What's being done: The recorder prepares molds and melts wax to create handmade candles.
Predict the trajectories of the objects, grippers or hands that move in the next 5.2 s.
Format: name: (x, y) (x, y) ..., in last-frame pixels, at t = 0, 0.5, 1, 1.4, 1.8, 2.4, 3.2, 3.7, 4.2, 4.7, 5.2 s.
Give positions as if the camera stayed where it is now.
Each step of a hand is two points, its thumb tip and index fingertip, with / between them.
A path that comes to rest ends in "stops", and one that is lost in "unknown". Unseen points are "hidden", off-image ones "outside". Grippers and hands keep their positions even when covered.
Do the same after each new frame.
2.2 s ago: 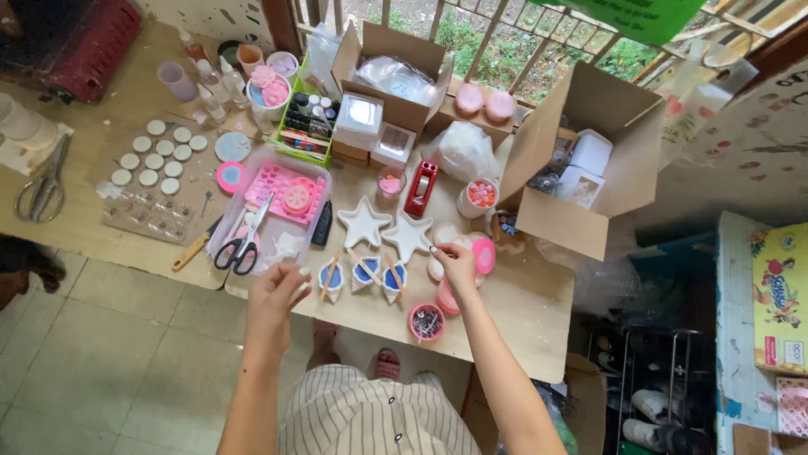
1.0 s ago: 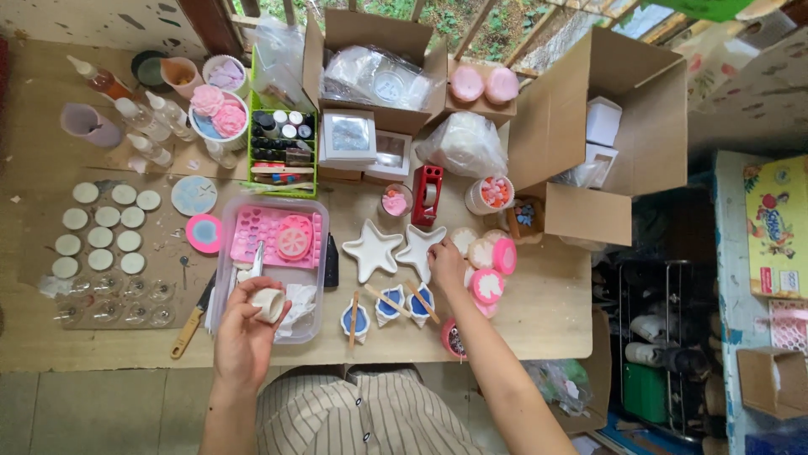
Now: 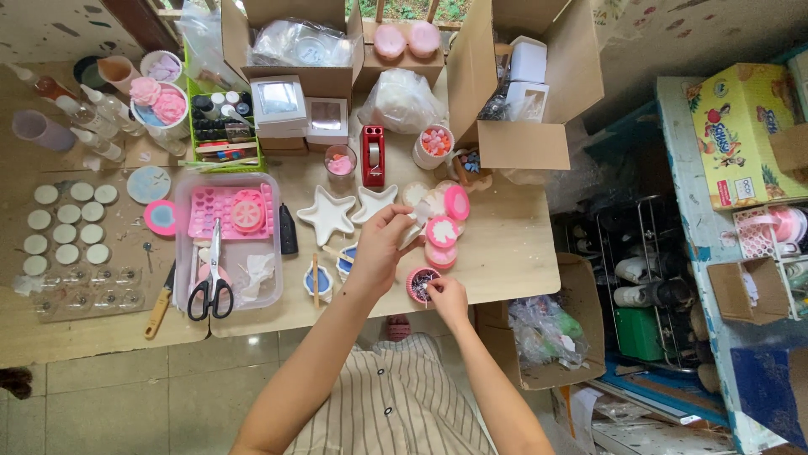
roll of clear glue dots: (412, 229) (402, 234) (402, 229) (417, 223) (424, 233) (420, 260) (410, 260) (411, 256) (408, 270) (395, 262) (352, 254)
short wick with metal tab: hidden hidden (436, 275) (421, 282) (452, 270) (469, 253) (445, 259) (444, 258) (439, 263) (437, 244) (394, 240)
left hand: (408, 216)/(413, 213) (399, 223)/(403, 222) (398, 220)/(401, 220) (410, 214)/(414, 208) (419, 225)/(421, 210) (428, 273)/(433, 229) (418, 269)/(421, 226) (418, 271)/(407, 216) (425, 289)/(420, 215) (402, 278)/(405, 209) (365, 268)/(361, 214)
right hand: (427, 284)/(430, 284) (416, 279)/(419, 273) (439, 273)/(435, 271) (424, 282)/(423, 275) (451, 264)/(453, 260) (476, 248)/(470, 241) (444, 258)/(448, 249) (444, 257)/(449, 250) (442, 260)/(447, 252) (444, 247)/(438, 240) (409, 238)/(396, 224)

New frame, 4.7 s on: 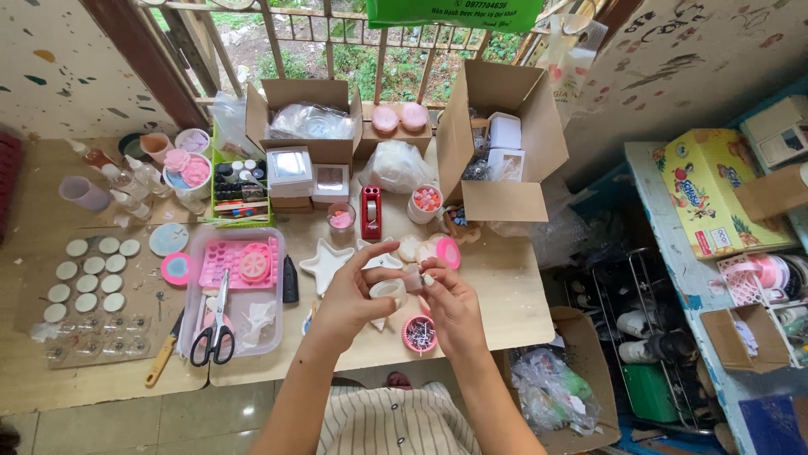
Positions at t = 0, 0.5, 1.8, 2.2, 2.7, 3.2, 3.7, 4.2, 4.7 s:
roll of clear glue dots: (388, 292) (351, 288) (227, 302) (275, 283) (325, 291) (354, 280) (418, 251) (426, 256) (431, 278)
short wick with metal tab: (423, 274) (388, 276) (370, 250) (372, 254) (372, 254) (372, 254) hidden hidden hidden
short wick with metal tab: hidden hidden hidden hidden hidden (431, 318) (428, 295) (411, 319) (439, 294)
left hand: (394, 306)/(397, 246) (361, 300)/(360, 253) (221, 291)/(226, 286) (273, 281)/(276, 269) (326, 288)/(324, 278) (357, 274)/(353, 264) (423, 245)/(419, 238) (423, 253)/(423, 243) (430, 280)/(437, 254)
right hand: (433, 282)/(427, 276) (403, 277)/(392, 265) (374, 261)/(374, 258) (429, 305)/(431, 302) (416, 330)/(421, 327) (435, 318)/(429, 318) (434, 299)/(431, 291) (410, 324)/(412, 318) (444, 302)/(445, 293)

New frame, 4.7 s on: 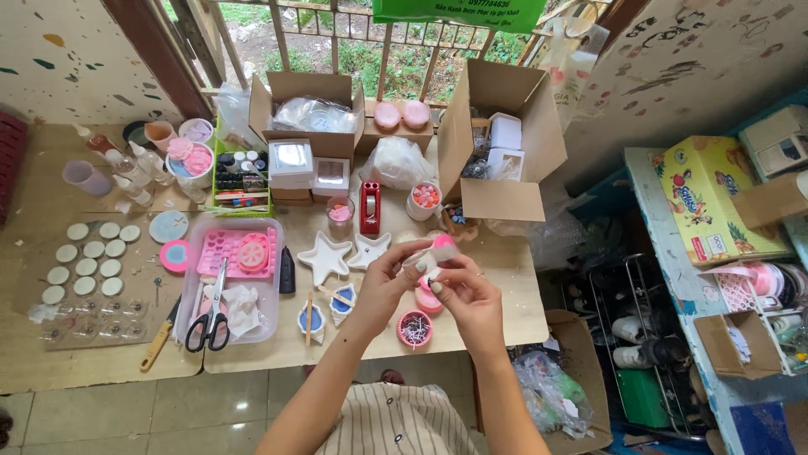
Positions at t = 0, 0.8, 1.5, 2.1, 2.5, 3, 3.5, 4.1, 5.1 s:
roll of clear glue dots: (423, 264) (401, 286) (387, 287) (383, 291) (376, 293) (374, 287) (364, 273) (214, 280) (186, 285)
short wick with metal tab: (431, 279) (426, 281) (415, 280) (406, 281) (402, 284) (398, 278) (390, 269) (346, 248) (333, 261)
left hand: (422, 266)/(429, 242) (410, 297)/(408, 250) (394, 291)/(391, 253) (393, 293)/(388, 257) (386, 299)/(386, 252) (385, 292)/(379, 244) (361, 267)/(359, 240) (225, 271)/(209, 263) (189, 275)/(179, 275)
right hand: (435, 287)/(436, 279) (430, 288)/(430, 281) (423, 287)/(424, 278) (412, 288)/(414, 278) (410, 288)/(410, 281) (406, 284)/(408, 277) (398, 273)/(392, 265) (352, 251)/(351, 245) (337, 268)/(337, 265)

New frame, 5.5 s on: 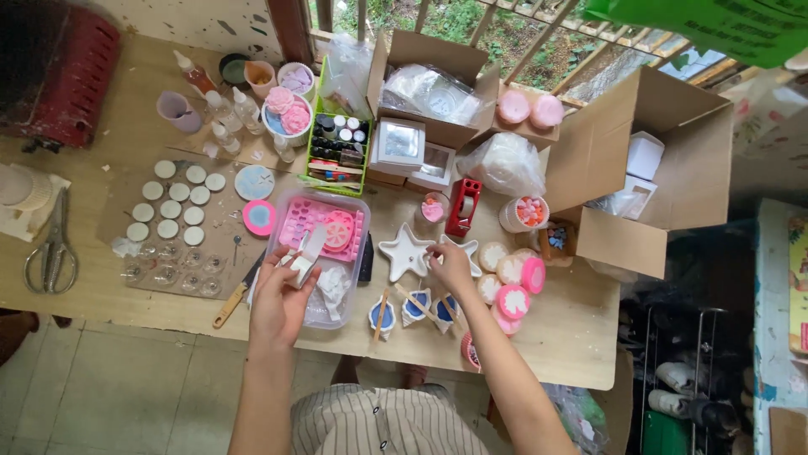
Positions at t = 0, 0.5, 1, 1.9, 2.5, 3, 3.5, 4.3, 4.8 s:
roll of clear glue dots: (297, 268) (403, 277) (439, 297) (518, 317) (516, 356) (509, 384) (501, 386) (480, 406) (477, 402)
short wick with metal tab: hidden hidden hidden (498, 380) (549, 353) (538, 361) (536, 382) (520, 394) (514, 370)
left hand: (292, 270)/(287, 248) (391, 271)/(394, 256) (438, 296)/(437, 277) (523, 320)/(512, 286) (529, 373)/(523, 305) (523, 401)/(512, 326) (520, 399)/(500, 328) (494, 429)/(490, 329) (487, 426)/(496, 332)
right hand: (433, 261)/(428, 252) (481, 346)/(481, 338) (471, 332)/(473, 328) (494, 381)/(495, 377) (555, 363)/(553, 352) (544, 368)/(544, 359) (539, 388)/(547, 385) (526, 396)/(531, 396) (522, 378)/(514, 368)

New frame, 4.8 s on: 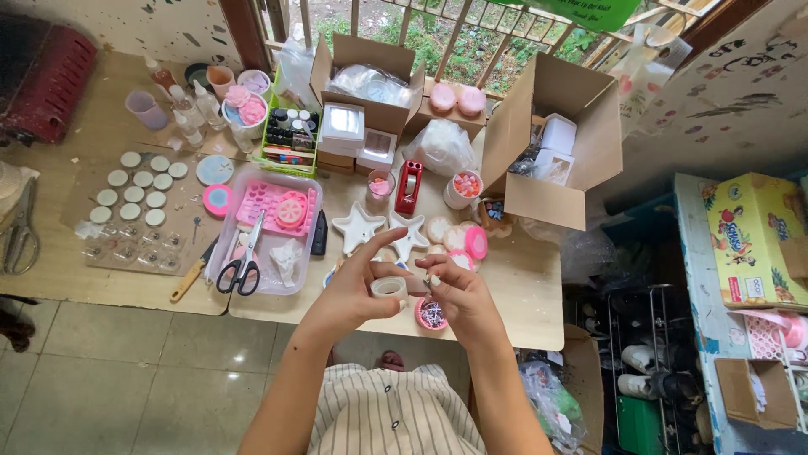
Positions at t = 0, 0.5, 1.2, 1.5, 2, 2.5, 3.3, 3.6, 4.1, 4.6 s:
roll of clear glue dots: (389, 289) (306, 261) (202, 255) (200, 251) (217, 237) (313, 242) (342, 277) (369, 305) (454, 305) (508, 323)
round pink tub of wicks: (432, 313) (432, 313) (432, 313) (432, 313) (432, 313) (432, 313) (457, 317) (525, 307) (526, 304) (507, 331)
short wick with metal tab: (429, 278) (422, 247) (355, 230) (353, 233) (355, 233) (354, 225) stops
left hand: (396, 306)/(404, 232) (322, 262)/(314, 222) (202, 241)/(196, 235) (199, 235)/(195, 230) (214, 234)/(208, 221) (317, 248)/(321, 227) (345, 271)/(343, 265) (370, 305)/(364, 298) (459, 301)/(454, 295) (508, 334)/(510, 324)
right hand: (436, 282)/(429, 277) (430, 249)/(422, 243) (356, 234)/(354, 231) (354, 235)/(353, 233) (354, 236)/(354, 235) (417, 229)/(416, 223) (440, 328)/(470, 311) (507, 313)/(540, 303) (508, 304)/(546, 278) (495, 352)/(509, 292)

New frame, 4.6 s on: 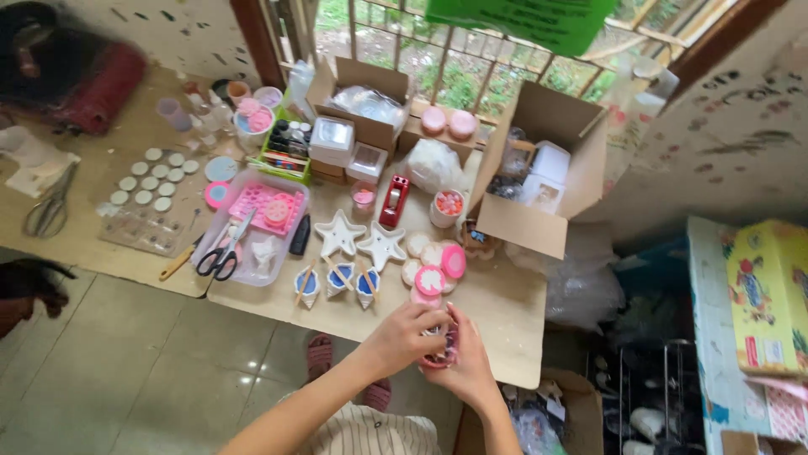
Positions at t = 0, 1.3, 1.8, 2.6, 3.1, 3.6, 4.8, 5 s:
roll of clear glue dots: (436, 335) (282, 88) (290, 100) (279, 91) stops
round pink tub of wicks: (438, 345) (275, 87) (287, 100) (279, 95) stops
right hand: (426, 368)/(451, 306) (252, 87)/(272, 55) (262, 95)/(281, 71) (81, 163)/(88, 153) (345, 260)/(345, 261) (406, 268)/(408, 267) (363, 295)/(387, 277) (364, 299)/(388, 286)

